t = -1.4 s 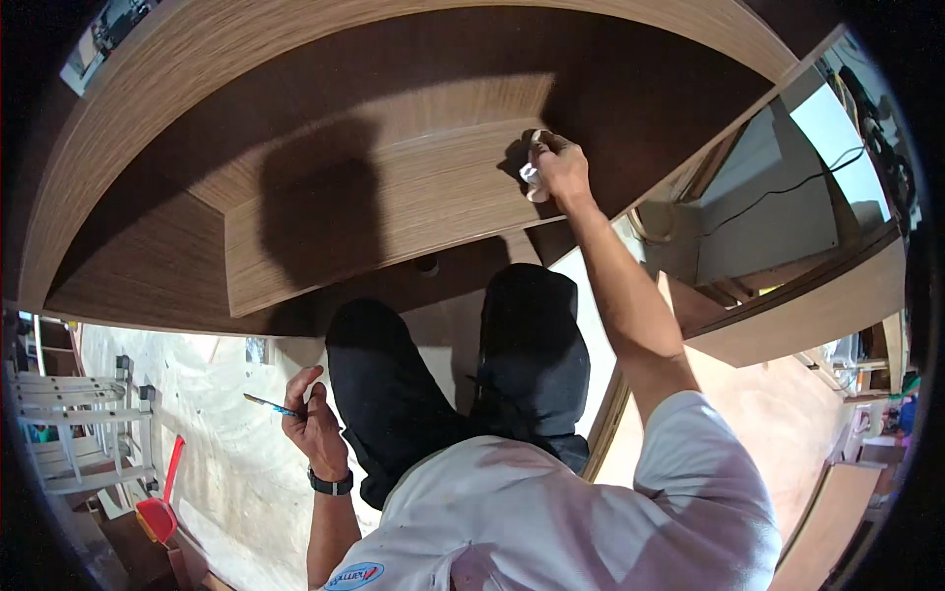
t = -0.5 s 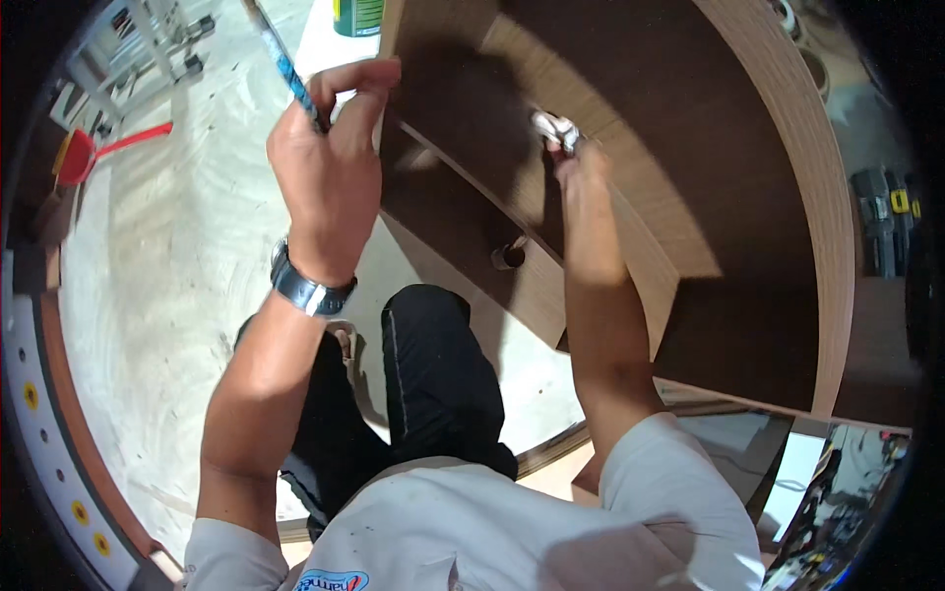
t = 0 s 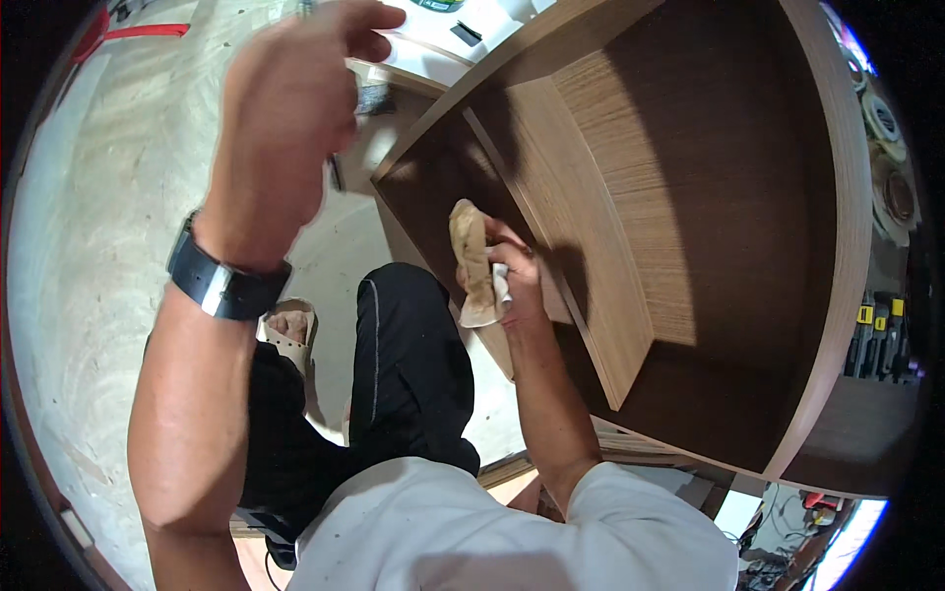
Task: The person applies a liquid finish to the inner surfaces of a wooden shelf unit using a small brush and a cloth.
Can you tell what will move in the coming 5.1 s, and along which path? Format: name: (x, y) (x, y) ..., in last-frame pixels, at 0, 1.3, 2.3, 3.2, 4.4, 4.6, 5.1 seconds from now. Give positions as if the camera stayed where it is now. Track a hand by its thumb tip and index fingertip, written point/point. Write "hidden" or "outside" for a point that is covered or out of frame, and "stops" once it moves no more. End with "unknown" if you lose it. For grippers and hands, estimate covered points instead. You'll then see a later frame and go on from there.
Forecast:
small paintbrush with blue and black handle: hidden (564, 384) (519, 308) (517, 306) (576, 276) (598, 175) (575, 117)
stained white cloth: (474, 266) (521, 236) (394, 190) (372, 182) (365, 196) (362, 202) (318, 200)
left hand: (357, 19)/(400, 24) (569, 235)/(579, 222) (464, 191)/(464, 187) (427, 187)/(451, 174) (408, 182)/(419, 179) (408, 189)/(421, 186) (368, 185)/(379, 179)
right hand: (492, 248)/(477, 214) (566, 379)/(566, 372) (510, 303)/(511, 302) (507, 297)/(511, 293) (585, 285)/(583, 263) (603, 168)/(594, 153) (571, 104)/(565, 99)

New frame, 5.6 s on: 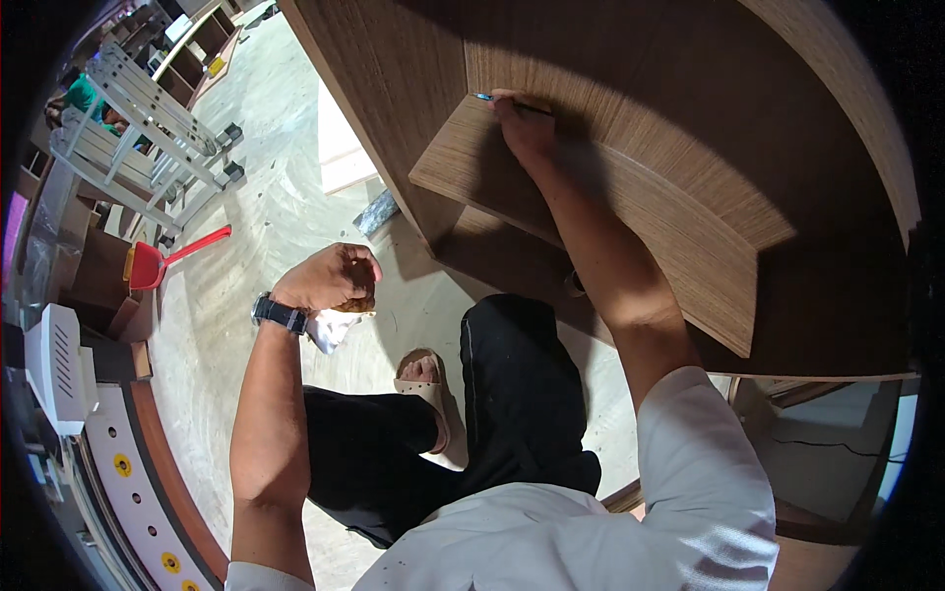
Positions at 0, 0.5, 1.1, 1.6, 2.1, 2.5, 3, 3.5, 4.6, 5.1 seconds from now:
small paintbrush with blue and black handle: (511, 103) (511, 101) (505, 113) (484, 147) (467, 165) (486, 153) (497, 115) (530, 102) (380, 246) (400, 260)
stained white cloth: (337, 322) (339, 324) (341, 320) (342, 320) (341, 322) (343, 323) (343, 325) (358, 310) (422, 255) (437, 257)
left hand: (369, 295)/(377, 283) (368, 298)/(377, 284) (372, 296)/(377, 284) (374, 293)/(379, 280) (373, 294)/(379, 279) (375, 294)/(379, 281) (373, 293)/(380, 280) (396, 275)/(392, 266) (359, 209)/(398, 216) (390, 226)/(424, 228)
right hand: (501, 98)/(498, 96) (500, 97)/(494, 93) (489, 110)/(487, 110) (469, 149)/(461, 149) (458, 166)/(447, 166) (474, 151)/(460, 154) (485, 112)/(479, 111) (509, 101)/(509, 96) (468, 212)/(451, 199) (465, 198)/(454, 190)

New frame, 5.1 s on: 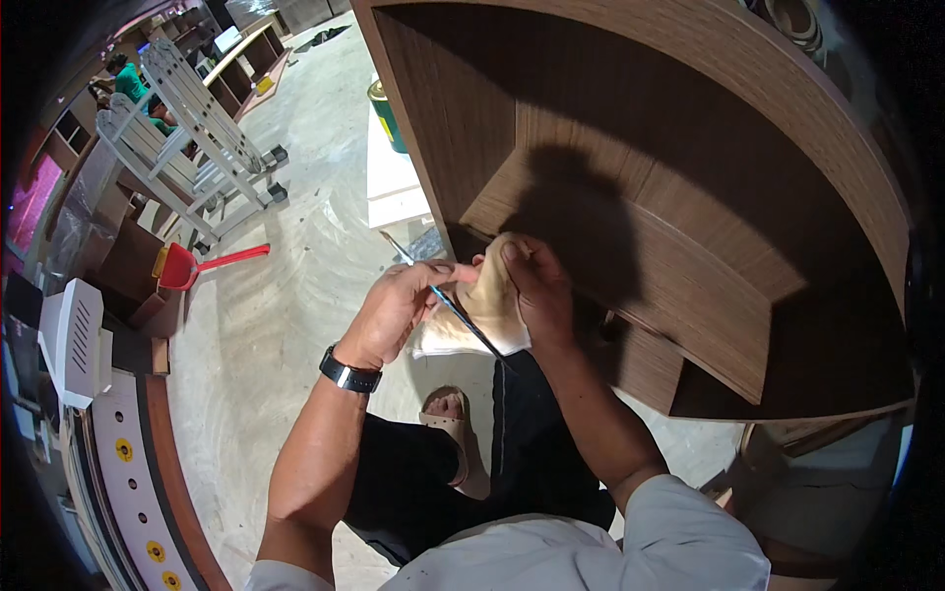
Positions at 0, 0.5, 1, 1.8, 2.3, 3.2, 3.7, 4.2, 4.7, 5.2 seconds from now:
small paintbrush with blue and black handle: (447, 303) (470, 298) (469, 299) (445, 286) (424, 270) (361, 245) (347, 235) (313, 269) (326, 279) (405, 331)
stained white cloth: (480, 303) (500, 299) (499, 303) (515, 187) (500, 175) (471, 219) (429, 308) (488, 370) (493, 349) (581, 296)
left hand: (442, 272)/(470, 276) (466, 273)/(487, 271) (470, 273)/(493, 269) (442, 254)/(467, 255) (421, 236)/(453, 235) (319, 213)/(357, 196) (309, 204)/(339, 189) (278, 241)/(308, 225) (313, 248)/(337, 244) (419, 332)/(435, 326)
right hand: (508, 252)/(497, 243) (516, 248)/(507, 251) (522, 246)/(524, 226) (519, 155)/(527, 148) (512, 148)/(522, 153) (482, 203)/(481, 208) (443, 273)/(430, 282) (475, 343)/(444, 324) (475, 319)/(436, 315) (573, 284)/(580, 243)

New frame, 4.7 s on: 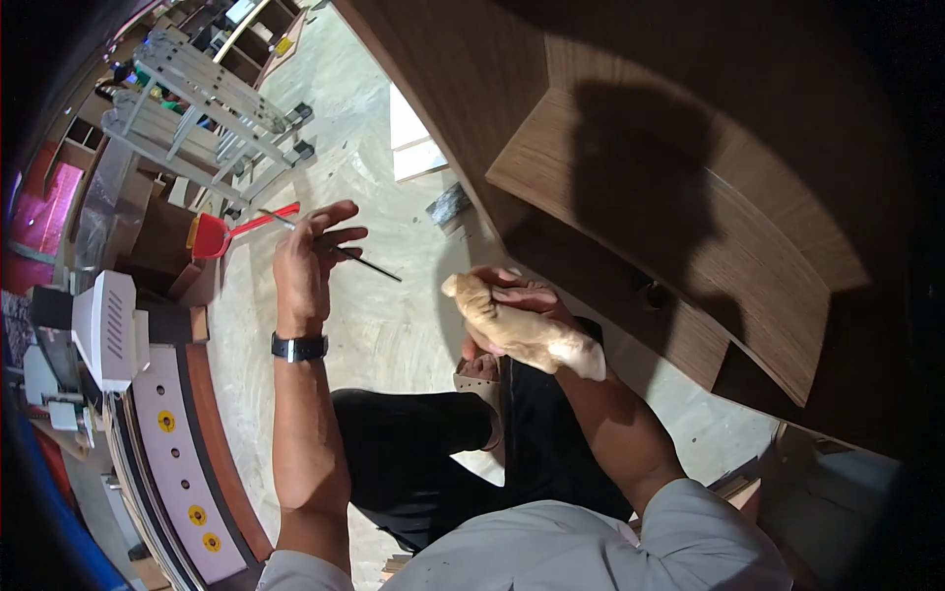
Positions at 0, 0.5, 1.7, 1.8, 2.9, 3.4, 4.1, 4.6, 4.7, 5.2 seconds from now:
small paintbrush with blue and black handle: (334, 248) (420, 304) (461, 346) (462, 345) (571, 293) (638, 328) (744, 404) (740, 368) (736, 361) (756, 396)
stained white cloth: (520, 328) (627, 269) (665, 258) (665, 258) (630, 296) (627, 334) (596, 318) (552, 334) (539, 352) (577, 315)
left hand: (315, 218)/(345, 209) (435, 306)/(457, 296) (475, 336)/(500, 356) (476, 335)/(502, 355) (576, 253)/(613, 275) (631, 237)/(671, 265) (647, 271)/(674, 233) (631, 283)/(638, 260) (629, 301)/(631, 281) (652, 272)/(672, 243)
right hand: (498, 294)/(456, 286) (618, 253)/(628, 203) (684, 238)/(701, 197) (684, 237)/(699, 198) (645, 260)/(649, 241) (627, 339)/(657, 301) (743, 405)/(747, 388) (750, 371)/(743, 352) (747, 362)/(738, 342) (762, 393)/(763, 376)

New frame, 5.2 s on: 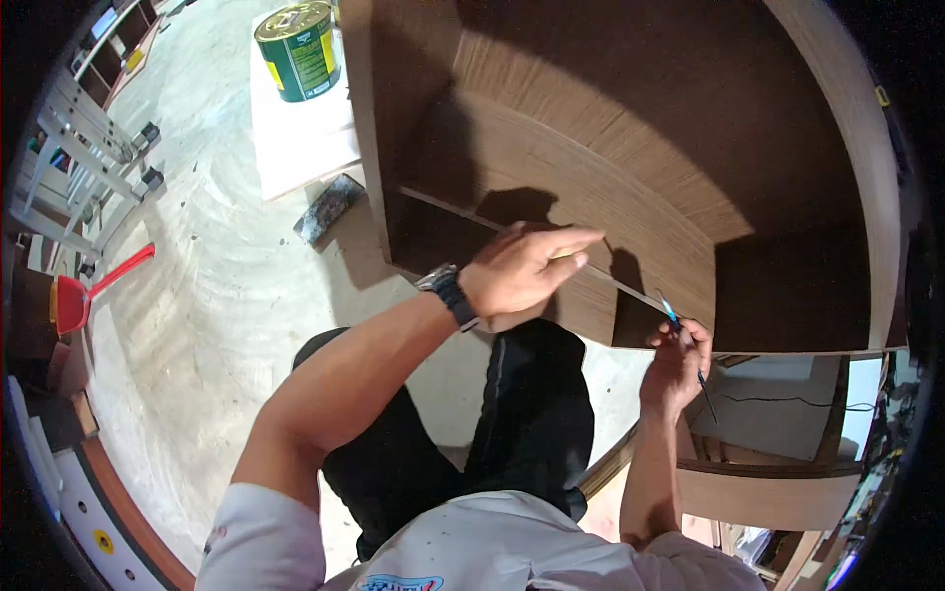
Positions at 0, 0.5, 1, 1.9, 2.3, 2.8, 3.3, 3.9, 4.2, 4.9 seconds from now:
small paintbrush with blue and black handle: (685, 341) (707, 422) (733, 401) (700, 411) (711, 423) (729, 414) (725, 374) (666, 360) (616, 351) (548, 307)
stained white cloth: (514, 312) (581, 230) (575, 226) (528, 209) (526, 213) (537, 355) (524, 333) (510, 193) (519, 191) (500, 189)
left hand: (583, 261)/(593, 232) (593, 157)/(578, 158) (589, 154)/(572, 165) (562, 152)/(552, 153) (562, 156)/(546, 160) (594, 317)/(575, 312) (570, 281)/(558, 269) (564, 129)/(550, 138) (554, 124)/(549, 124) (547, 118)/(537, 123)
right hand: (690, 338)/(687, 325) (714, 416)/(715, 399) (740, 379)/(737, 365) (709, 387)/(707, 382) (721, 400)/(724, 395) (734, 401)/(736, 391) (743, 375)/(732, 358) (687, 342)/(670, 344) (606, 331)/(600, 331) (546, 301)/(550, 294)

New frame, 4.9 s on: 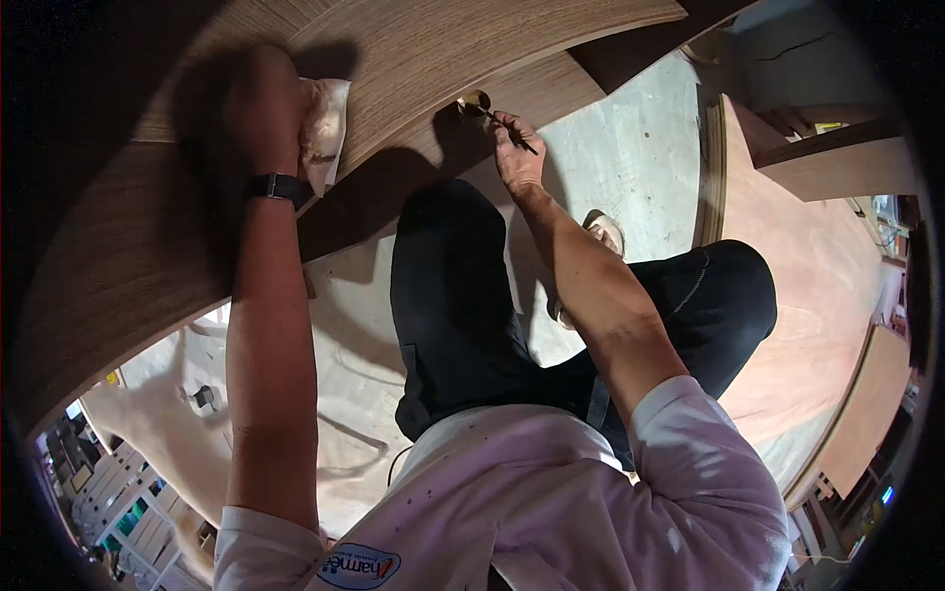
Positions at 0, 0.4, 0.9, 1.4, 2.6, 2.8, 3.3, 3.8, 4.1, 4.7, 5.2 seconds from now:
small paintbrush with blue and black handle: (506, 129) (498, 130) (499, 128) (495, 128) (631, 144) (769, 119) hidden hidden hidden hidden hidden
left hand: (262, 54)/(274, 57) (264, 46)/(262, 60) (268, 46)/(270, 54) (262, 57)/(265, 55) (270, 61)/(286, 71) (273, 61)/(276, 66) (272, 71)/(268, 68) (257, 80)/(250, 78) (264, 74)/(261, 72) (263, 72)/(266, 81) (265, 74)/(257, 76)
right hand: (499, 126)/(496, 117) (491, 127)/(490, 117) (487, 122)/(487, 115) (482, 121)/(484, 116) (639, 131)/(617, 120) (769, 96)/(751, 78) unknown

